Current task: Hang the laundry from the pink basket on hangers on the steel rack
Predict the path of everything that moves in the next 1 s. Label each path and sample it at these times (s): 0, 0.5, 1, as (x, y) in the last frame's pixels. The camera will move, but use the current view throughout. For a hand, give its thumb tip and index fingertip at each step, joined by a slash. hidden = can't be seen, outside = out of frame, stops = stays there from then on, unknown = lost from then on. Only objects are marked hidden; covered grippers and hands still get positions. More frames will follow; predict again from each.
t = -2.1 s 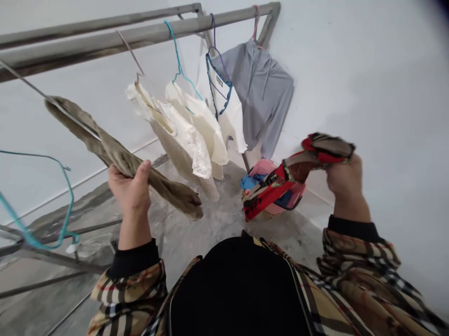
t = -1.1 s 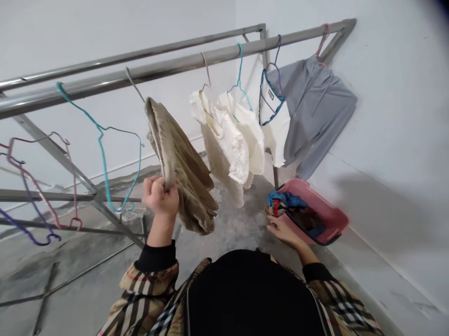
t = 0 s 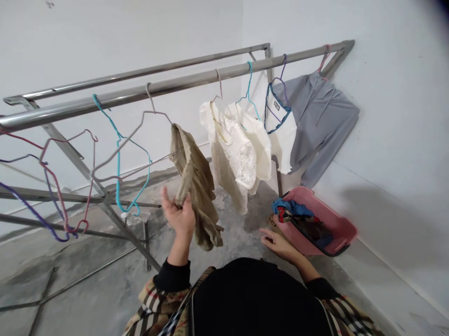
olive green garment: (196, 185) (233, 228) hidden
left hand: (185, 194)/(156, 188) (242, 211)/(241, 203) (254, 209)/(247, 185)
right hand: (262, 240)/(258, 232) (242, 242)/(245, 212) unknown

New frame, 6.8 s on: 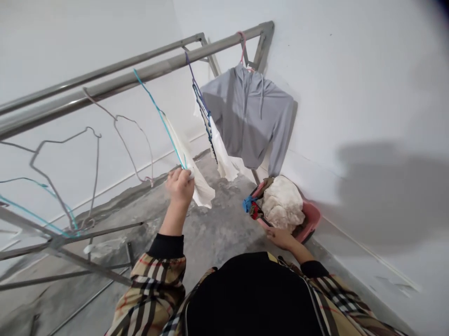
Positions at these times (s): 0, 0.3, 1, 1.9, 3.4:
plain cream top: (191, 168) (190, 173) (187, 175) (181, 182) (215, 214)
left hand: (188, 175)/(187, 178) (179, 180)/(181, 186) (181, 177)/(171, 182) (169, 183)/(166, 181) (214, 206)/(220, 202)
right hand: (269, 238)/(264, 230) (265, 236)/(261, 230) (263, 242)/(259, 235) (261, 243)/(257, 238) (248, 235)/(247, 215)

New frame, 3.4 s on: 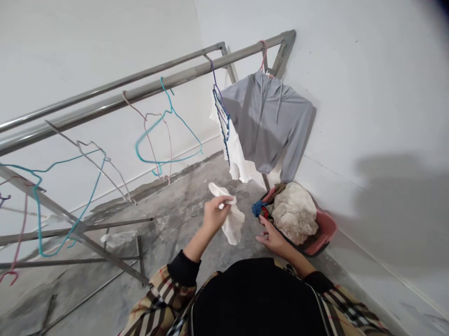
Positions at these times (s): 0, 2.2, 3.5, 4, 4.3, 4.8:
plain cream top: (229, 213) (293, 209) stops
white top with blue trim: (232, 145) (226, 158) (222, 162) (236, 226) (254, 245) (231, 247)
left hand: (227, 205)/(234, 201) (224, 142)/(220, 147) (211, 145)/(213, 142) (243, 203)/(244, 200) (255, 241)/(256, 234) (227, 244)/(225, 239)

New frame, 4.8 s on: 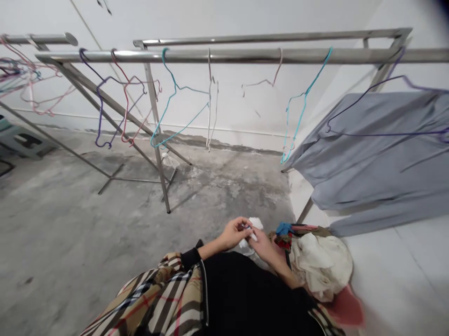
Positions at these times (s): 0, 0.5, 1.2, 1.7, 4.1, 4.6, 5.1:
white top with blue trim: (251, 235) (234, 223) (212, 208) (185, 200) (164, 197) (182, 207) hidden
left hand: (253, 231)/(250, 226) (217, 240)/(217, 211) (201, 209)/(206, 204) (158, 180)/(161, 182) (123, 176)/(130, 180) (153, 192)/(170, 196) unknown
right hand: (245, 234)/(241, 228) (238, 203)/(234, 201) (207, 184)/(210, 184) (224, 195)/(227, 192) (209, 192)/(214, 190) unknown

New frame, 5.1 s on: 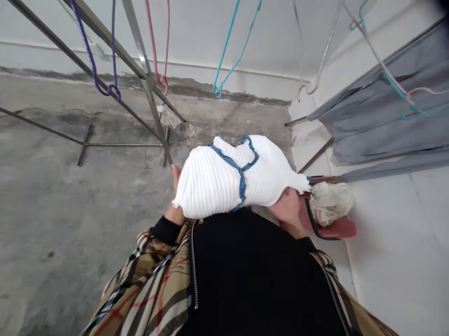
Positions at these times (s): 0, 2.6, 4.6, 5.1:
white top with blue trim: hidden (245, 190) (248, 175) (257, 188)

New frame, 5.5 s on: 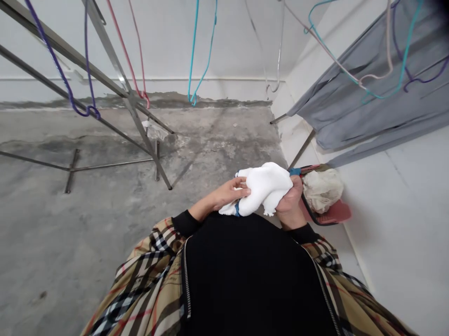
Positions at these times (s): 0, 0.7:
white top with blue trim: (261, 188) (269, 179)
left hand: (252, 192)/(253, 184) (227, 185)/(223, 188)
right hand: (286, 175)/(281, 176) (314, 172)/(305, 166)

